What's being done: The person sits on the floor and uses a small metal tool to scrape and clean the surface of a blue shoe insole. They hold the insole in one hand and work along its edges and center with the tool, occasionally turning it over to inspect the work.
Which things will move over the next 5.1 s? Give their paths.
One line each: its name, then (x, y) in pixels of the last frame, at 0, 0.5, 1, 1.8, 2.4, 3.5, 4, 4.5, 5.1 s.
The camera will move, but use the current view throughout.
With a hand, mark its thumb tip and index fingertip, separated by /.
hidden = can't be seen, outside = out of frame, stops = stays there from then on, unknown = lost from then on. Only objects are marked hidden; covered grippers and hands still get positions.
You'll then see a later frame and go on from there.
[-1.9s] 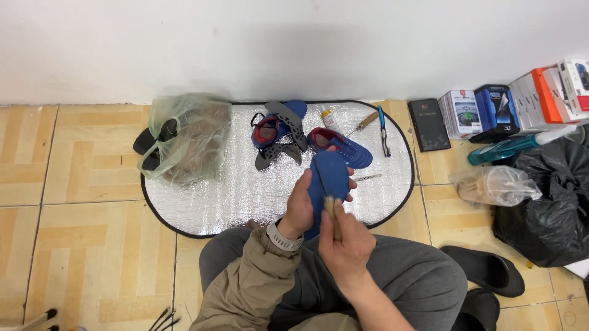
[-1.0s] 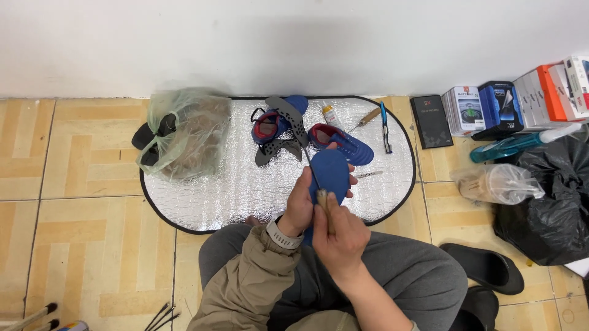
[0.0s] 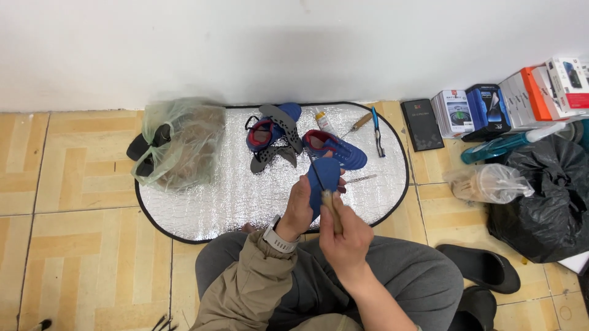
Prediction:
blue shoe insole: (321, 185) (320, 181) (320, 178) (327, 187) (328, 188) (338, 181) (336, 180) (334, 170) (334, 169)
metal file with pale wooden handle: (326, 196) (341, 216) (329, 200) (339, 187) (368, 152) (370, 154) (371, 150) (361, 156) (364, 161)
left hand: (301, 178)/(329, 154) (322, 188)/(333, 163) (319, 185)/(322, 162) (326, 188)/(329, 171) (338, 166)/(336, 154) (348, 164)/(345, 159) (344, 162)/(342, 157) (335, 152)/(332, 147) (334, 152)/(332, 147)
right hand: (327, 211)/(336, 198) (345, 232)/(355, 217) (332, 216)/(341, 203) (341, 206)/(350, 191) (380, 160)/(380, 149) (377, 153)/(370, 146) (378, 153)/(370, 147) (370, 160)/(364, 154) (378, 165)/(366, 161)

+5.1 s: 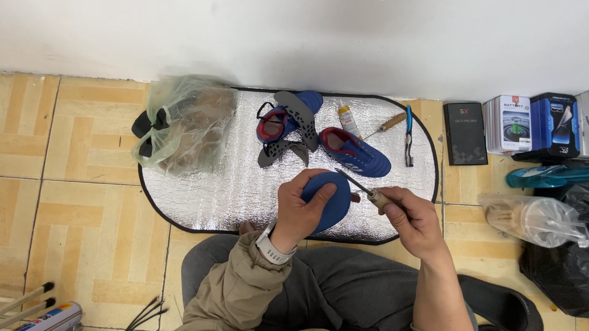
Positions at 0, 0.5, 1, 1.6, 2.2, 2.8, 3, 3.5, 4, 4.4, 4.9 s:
blue shoe insole: (330, 203) (338, 208) (338, 216) (313, 194) (322, 207) (312, 214) (313, 219) (313, 216) (315, 215) (314, 217) (315, 208)
metal file with pale wooden handle: (372, 194) (378, 195) (378, 195) (417, 182) (345, 210) (314, 234) (332, 226) (327, 229) (320, 232) (334, 226) (370, 204)
left hand: (333, 182)/(334, 174) (344, 189)/(344, 183) (349, 197)/(348, 192) (303, 165)/(310, 159) (275, 157)/(330, 139) (267, 167)/(321, 146) (272, 169)/(324, 148) (273, 171)/(322, 147) (279, 171)/(328, 152) (279, 171)/(327, 152) (282, 152)/(337, 142)
right hand: (388, 204)/(375, 195) (395, 205)/(383, 197) (394, 203)/(383, 195) (426, 196)/(418, 181) (347, 229)/(356, 214) (324, 247)/(326, 232) (330, 244)/(334, 230) (328, 248)/(331, 232) (326, 246)/(331, 231) (331, 243)/(336, 231) (371, 220)/(388, 200)

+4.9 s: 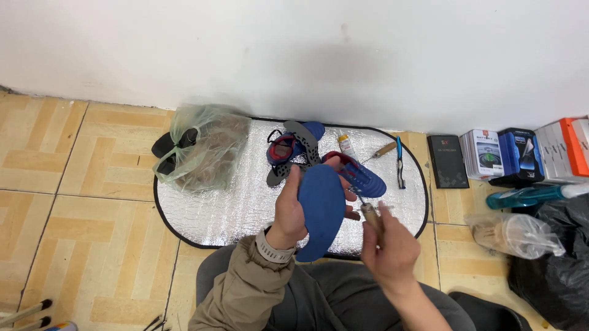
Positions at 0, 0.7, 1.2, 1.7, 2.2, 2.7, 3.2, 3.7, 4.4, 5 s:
blue shoe insole: (321, 211) (337, 213) (342, 198) (347, 200) (347, 203) (351, 200) (347, 205) (344, 204) (347, 199) (345, 199)
metal file with pale wooden handle: (366, 208) (383, 199) (355, 203) (360, 198) (357, 203) (348, 207) (362, 199) (357, 201) (344, 208) (345, 209)
left hand: (294, 164)/(338, 157) (322, 167)/(360, 175) (321, 177)/(352, 170) (328, 184)/(358, 171) (328, 187)/(357, 172) (329, 186)/(356, 173) (327, 185)/(356, 173) (324, 183)/(353, 170) (318, 181)/(356, 172) (320, 181)/(352, 172)
right hand: (368, 223)/(381, 203) (382, 204)/(377, 191) (356, 208)/(355, 193) (359, 207)/(356, 189) (357, 210)/(354, 192) (352, 214)/(347, 196) (361, 204)/(359, 188) (359, 209)/(355, 189) (350, 218)/(344, 196) (347, 217)/(344, 196)

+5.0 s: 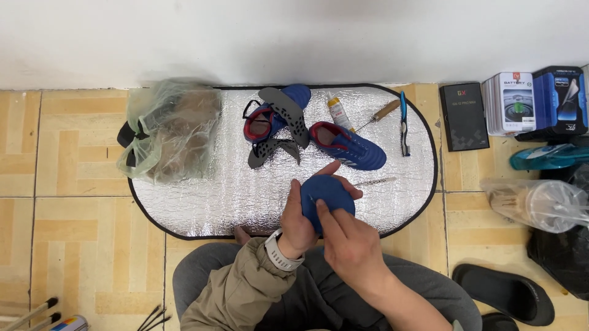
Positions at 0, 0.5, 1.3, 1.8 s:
metal file with pale wooden handle: (325, 214) (337, 205) (341, 202) (336, 205)
left hand: (292, 179)/(336, 162) (294, 180)/(339, 163) (304, 180)/(348, 166) (313, 181)/(354, 171)
right hand: (329, 222)/(322, 199) (335, 219)/(329, 193) (340, 213)/(332, 191) (336, 212)/(328, 195)

